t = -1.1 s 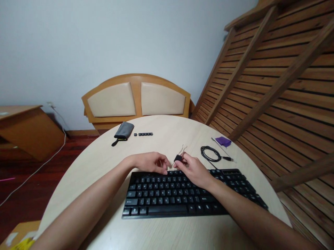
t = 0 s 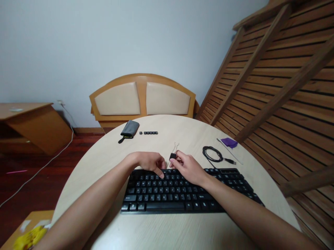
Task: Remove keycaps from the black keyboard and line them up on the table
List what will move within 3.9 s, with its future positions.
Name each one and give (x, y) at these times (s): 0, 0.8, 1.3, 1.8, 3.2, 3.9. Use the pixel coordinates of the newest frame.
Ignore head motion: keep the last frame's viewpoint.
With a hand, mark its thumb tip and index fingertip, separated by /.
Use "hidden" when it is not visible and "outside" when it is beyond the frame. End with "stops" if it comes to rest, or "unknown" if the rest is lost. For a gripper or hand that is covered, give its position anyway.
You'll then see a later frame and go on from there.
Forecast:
wire keycap puller with black grip: (173, 156) (170, 164) (171, 159) (174, 154) (181, 147) (182, 147)
black keycap: hidden hidden hidden (169, 169) (172, 158) (172, 157)
left hand: (164, 180)/(163, 174) (163, 179)/(162, 173) (164, 179)/(163, 174) (164, 180)/(162, 174) (173, 161)/(173, 156) (174, 160)/(176, 158)
right hand: (170, 159)/(172, 163) (169, 168)/(171, 169) (170, 163)/(175, 167) (171, 157)/(175, 162) (176, 149)/(178, 154) (177, 149)/(177, 152)

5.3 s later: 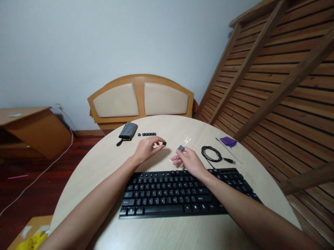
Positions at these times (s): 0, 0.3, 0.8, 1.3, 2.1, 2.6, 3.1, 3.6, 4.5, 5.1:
wire keycap puller with black grip: (181, 149) (180, 149) (180, 150) (179, 150) (179, 151) (177, 150) (174, 156) (176, 158) (173, 163) (173, 163)
black keycap: (164, 144) (160, 136) (159, 133) stops
left hand: (165, 146)/(165, 143) (161, 137)/(161, 136) (159, 135)/(160, 133) (159, 135)/(160, 133) (158, 135)/(159, 132) (165, 147)/(166, 141) (169, 165)/(169, 169) stops
right hand: (175, 150)/(176, 154) (175, 151)/(175, 155) (174, 151)/(175, 156) (174, 152)/(175, 157) (174, 152)/(175, 157) (173, 152)/(174, 157) (171, 160)/(174, 165) (173, 162)/(174, 167) (172, 168)/(176, 174) (172, 168)/(177, 173)

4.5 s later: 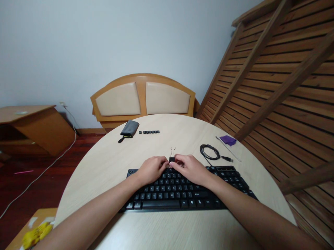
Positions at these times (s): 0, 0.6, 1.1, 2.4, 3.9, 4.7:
wire keycap puller with black grip: (172, 159) (172, 159) (177, 152) stops
black keycap: hidden hidden (172, 167) (172, 163) (164, 132) (162, 131)
left hand: (167, 163)/(167, 168) (167, 162)/(168, 168) (172, 170)/(169, 170) (171, 166)/(175, 163) (163, 134)/(165, 132) (161, 133)/(162, 131)
right hand: (171, 164)/(175, 169) (171, 164)/(176, 169) (173, 156)/(173, 160) stops

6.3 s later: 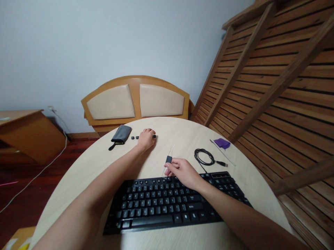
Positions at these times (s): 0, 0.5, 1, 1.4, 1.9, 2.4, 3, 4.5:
wire keycap puller with black grip: (169, 160) (168, 160) (169, 165) (169, 172) (170, 165) (171, 162) (172, 158) (172, 158)
left hand: (154, 138)/(155, 134) (162, 166)/(163, 161) (163, 174)/(166, 176) (162, 176)/(166, 178) (162, 180)/(166, 180) (167, 181)/(166, 177) (165, 175)/(165, 173) (164, 175)/(169, 170)
right hand: (164, 164)/(165, 170) (165, 166)/(167, 171) (168, 170)/(171, 176) (166, 177)/(171, 182) (168, 171)/(173, 176) (166, 168)/(167, 170) (166, 164)/(166, 168) (166, 164)/(167, 170)

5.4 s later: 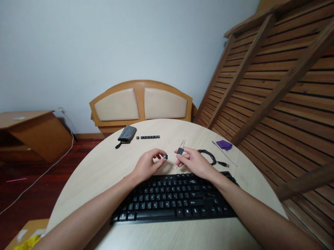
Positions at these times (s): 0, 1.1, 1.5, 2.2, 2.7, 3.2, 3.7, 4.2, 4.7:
wire keycap puller with black grip: (180, 151) (180, 160) (180, 160) (180, 161) (183, 158) (180, 159) (172, 157) (173, 163) (176, 159)
black keycap: (165, 157) (162, 136) stops
black keyboard: (180, 197) (180, 197) (180, 197) (180, 197) (180, 197) (179, 197) (175, 191) stops
left hand: (164, 159)/(166, 156) (162, 138)/(163, 135) (161, 137)/(162, 136) (160, 137)/(161, 135) (171, 159)/(171, 153) (172, 174)/(176, 173) (167, 173)/(172, 172) stops
right hand: (175, 155)/(174, 154) (177, 164)/(175, 161) (177, 164)/(175, 161) (177, 164)/(175, 161) (178, 159)/(176, 162) (176, 162)/(177, 168) (168, 161)/(171, 166) (169, 166)/(172, 170) (172, 162)/(173, 167)

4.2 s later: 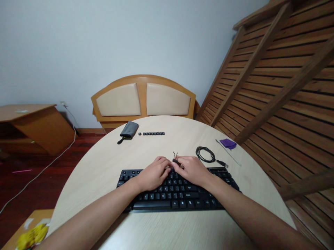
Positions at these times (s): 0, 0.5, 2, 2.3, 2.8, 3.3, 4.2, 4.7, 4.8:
wire keycap puller with black grip: (176, 161) (179, 157) (180, 154) (180, 154) (180, 155) (179, 155) (178, 157) stops
black keycap: hidden hidden (172, 167) (172, 168) (172, 169) (172, 169) (168, 153) (168, 134) (168, 132)
left hand: (171, 169)/(174, 169) (172, 170)/(175, 169) (171, 170)/(174, 165) (172, 171)/(174, 169) (171, 171)/(175, 169) (172, 173)/(175, 171) (168, 155)/(169, 151) (169, 135)/(170, 134) (169, 134)/(170, 133)
right hand: (172, 163)/(175, 168) (175, 160)/(176, 164) (175, 156)/(172, 160) (174, 157)/(172, 160) (174, 158)/(172, 161) (173, 159)/(171, 162) (173, 159)/(172, 164) stops

